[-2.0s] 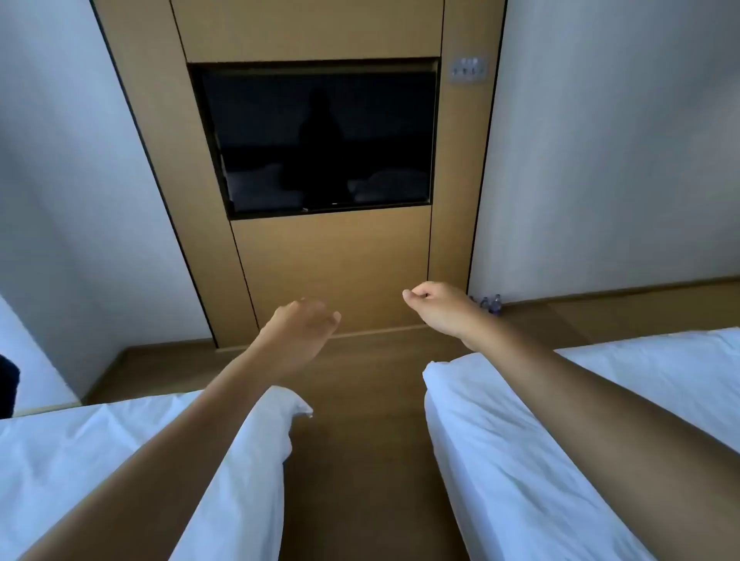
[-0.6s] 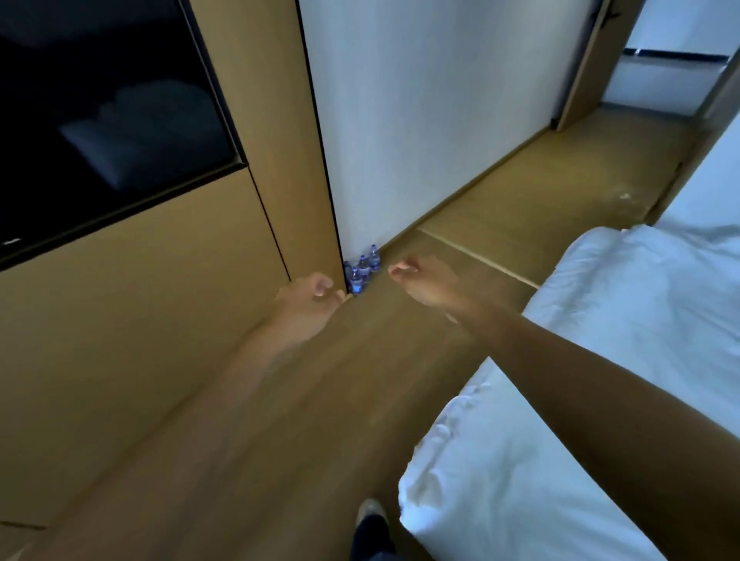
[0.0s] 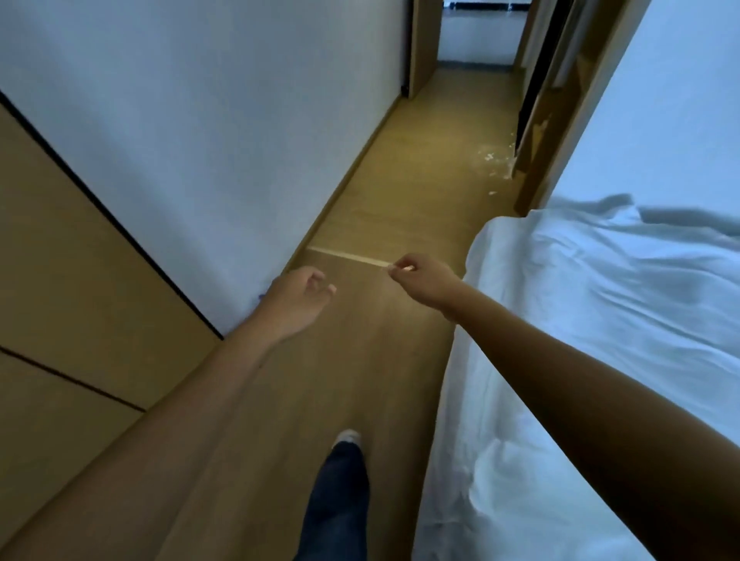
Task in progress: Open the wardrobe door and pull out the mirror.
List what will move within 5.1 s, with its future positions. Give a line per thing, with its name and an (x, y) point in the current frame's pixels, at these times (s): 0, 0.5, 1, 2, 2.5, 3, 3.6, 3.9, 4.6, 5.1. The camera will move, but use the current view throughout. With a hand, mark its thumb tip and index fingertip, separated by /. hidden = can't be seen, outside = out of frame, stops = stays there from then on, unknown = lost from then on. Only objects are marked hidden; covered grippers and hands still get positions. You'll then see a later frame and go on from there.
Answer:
full-length framed mirror: hidden (582, 26) (582, 26) (582, 26) (582, 26) (582, 26) (582, 26) (582, 26) (582, 26) outside
left hand: (334, 283)/(326, 276) (370, 137)/(369, 138) (407, 63)/(404, 68) (428, 8)/(427, 14) outside outside/(522, 1) outside outside outside outside
right hand: (387, 263)/(390, 269) (413, 133)/(416, 144) (436, 63)/(437, 74) (449, 16)/(451, 24) outside/(490, 2) outside outside outside outside outside

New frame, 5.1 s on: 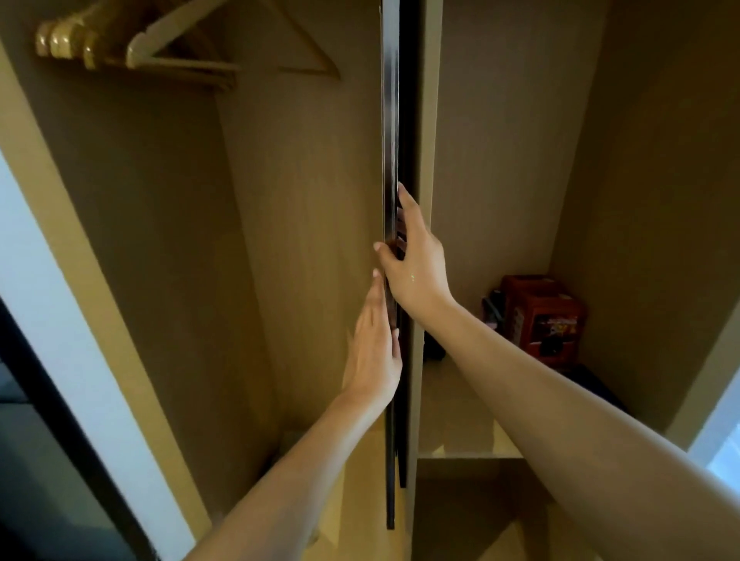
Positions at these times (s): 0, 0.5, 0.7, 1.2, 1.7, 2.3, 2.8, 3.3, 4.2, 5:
full-length framed mirror: (391, 226) (394, 222) (396, 225) (397, 230) (400, 233) (397, 254) (398, 264) (408, 264) (407, 238) (386, 226)
left hand: (402, 326)/(376, 269) (408, 328)/(391, 278) (413, 346)/(404, 285) (412, 380)/(391, 324) (421, 381)/(399, 366) (436, 427)/(407, 407) (444, 454)/(420, 443) (502, 483)/(475, 435) (550, 433)/(547, 358) (511, 390)/(529, 327)
right hand: (382, 242)/(402, 182) (389, 244)/(411, 187) (393, 247)/(415, 189) (394, 259)/(421, 201) (396, 268)/(430, 206) (404, 303)/(443, 216) (417, 324)/(457, 228) (472, 319)/(514, 229) (570, 276)/(600, 214) (560, 261)/(572, 208)

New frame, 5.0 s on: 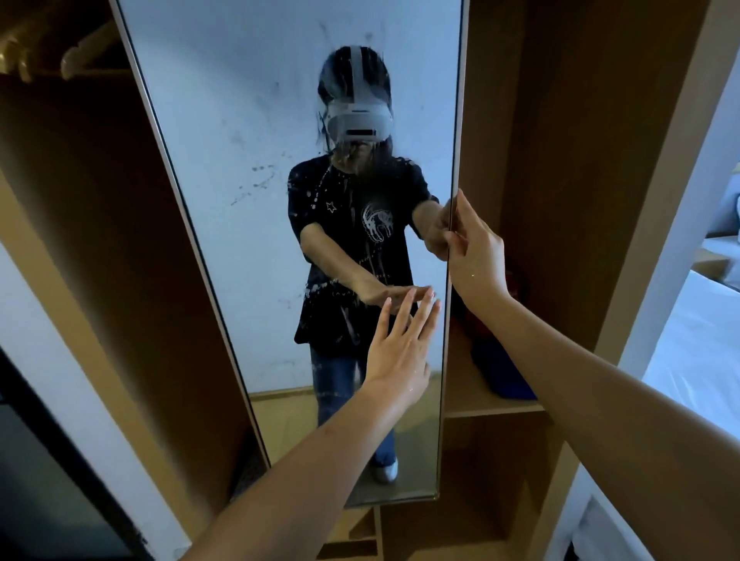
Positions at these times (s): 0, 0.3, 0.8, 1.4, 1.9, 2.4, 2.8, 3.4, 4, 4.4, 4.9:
full-length framed mirror: (324, 214) (322, 219) (323, 228) (325, 221) (328, 213) (330, 204) (330, 206) (329, 208) (333, 229) stops
left hand: (426, 348)/(434, 292) (402, 337)/(410, 284) (273, 296)/(242, 241) (269, 314)/(251, 249) (274, 304)/(258, 240) (274, 292)/(263, 232) (275, 294)/(264, 232) (288, 295)/(266, 234) (312, 309)/(292, 260) (409, 370)/(389, 316) (509, 395)/(484, 345)
right hand: (455, 234)/(460, 189) (452, 233)/(464, 185) (388, 256)/(397, 193) (383, 288)/(397, 214) (381, 278)/(392, 210) (381, 268)/(391, 204) (381, 269)/(390, 205) (378, 273)/(389, 205) (405, 294)/(411, 237) (491, 351)/(501, 296) (556, 378)/(568, 332)

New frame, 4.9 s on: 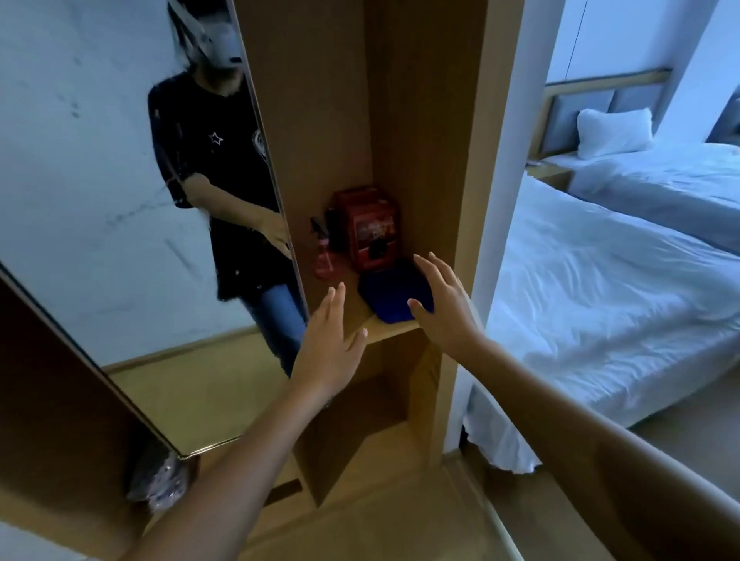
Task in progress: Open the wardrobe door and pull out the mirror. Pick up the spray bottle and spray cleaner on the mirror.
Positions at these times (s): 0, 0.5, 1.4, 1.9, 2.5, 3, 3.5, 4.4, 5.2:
pink spray bottle: (323, 253) (323, 253) (323, 253) (325, 250) (329, 260) (351, 262) (387, 272) (191, 327) outside
left hand: (367, 323)/(339, 278) (369, 296)/(344, 272) (342, 272)/(312, 261) (339, 273)/(307, 270) (348, 282)/(315, 276) (377, 285)/(339, 273) (413, 304)/(400, 291) (225, 401)/(208, 348) (89, 290)/(44, 240)
right hand: (410, 296)/(417, 250) (389, 265)/(392, 233) (331, 244)/(330, 236) (317, 246)/(322, 242) (321, 257)/(323, 248) (338, 255)/(341, 256) (369, 266)/(373, 261) (135, 317)/(150, 269) outside

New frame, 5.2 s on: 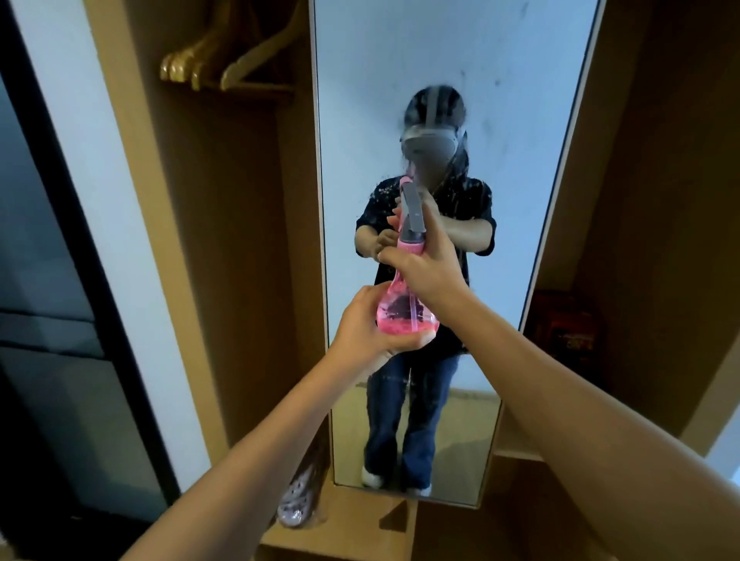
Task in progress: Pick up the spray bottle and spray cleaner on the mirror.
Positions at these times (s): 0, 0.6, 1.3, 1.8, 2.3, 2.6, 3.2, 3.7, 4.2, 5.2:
pink spray bottle: (408, 268) (371, 168) (366, 160) (418, 169) (420, 174) (455, 172) (502, 179) (530, 189) (527, 227) (489, 305)
left hand: (437, 338)/(423, 296) (390, 233)/(378, 192) (388, 214)/(375, 179) (432, 227)/(424, 195) (435, 233)/(427, 201) (475, 231)/(467, 202) (515, 243)/(504, 209) (543, 250)/(529, 212) (551, 286)/(534, 242) (512, 360)/(490, 317)
right hand: (381, 254)/(388, 210) (340, 142)/(355, 122) (342, 132)/(353, 117) (398, 139)/(408, 121) (399, 149)/(409, 133) (426, 144)/(442, 119) (478, 148)/(496, 126) (509, 156)/(523, 136) (497, 196)/(511, 178) (465, 276)/(473, 259)

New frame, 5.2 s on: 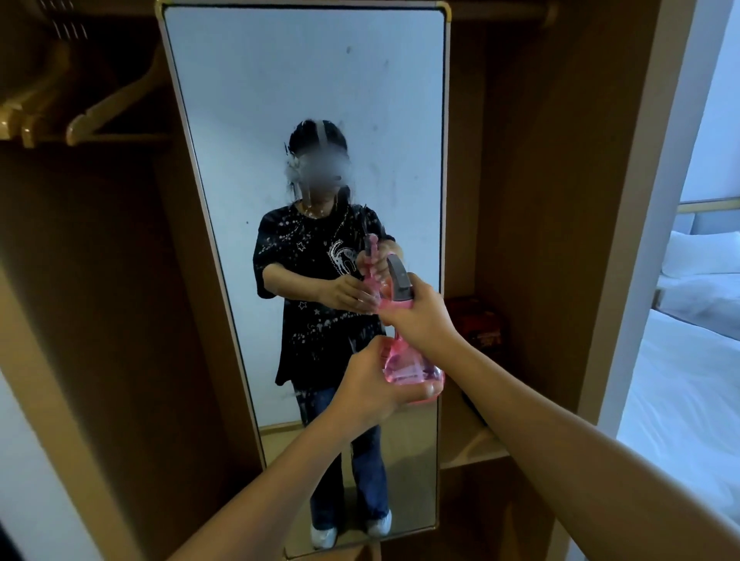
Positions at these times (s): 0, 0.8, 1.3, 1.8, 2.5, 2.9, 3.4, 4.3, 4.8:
pink spray bottle: (408, 335) (346, 337) (307, 342) (280, 358) (328, 323) (343, 329) (324, 399) (316, 450) (362, 434)
left hand: (438, 386)/(411, 347) (376, 392)/(352, 353) (335, 399)/(314, 363) (310, 413)/(296, 381) (354, 381)/(334, 340) (366, 389)/(348, 350) (354, 456)/(334, 412) (342, 510)/(327, 462) (388, 496)/(374, 451)
right hand: (380, 311)/(385, 294) (319, 320)/(321, 292) (275, 329)/(282, 299) (257, 342)/(261, 322) (302, 300)/(308, 275) (320, 310)/(326, 288) (296, 385)/(303, 358) (294, 429)/(301, 396) (342, 416)/(345, 396)

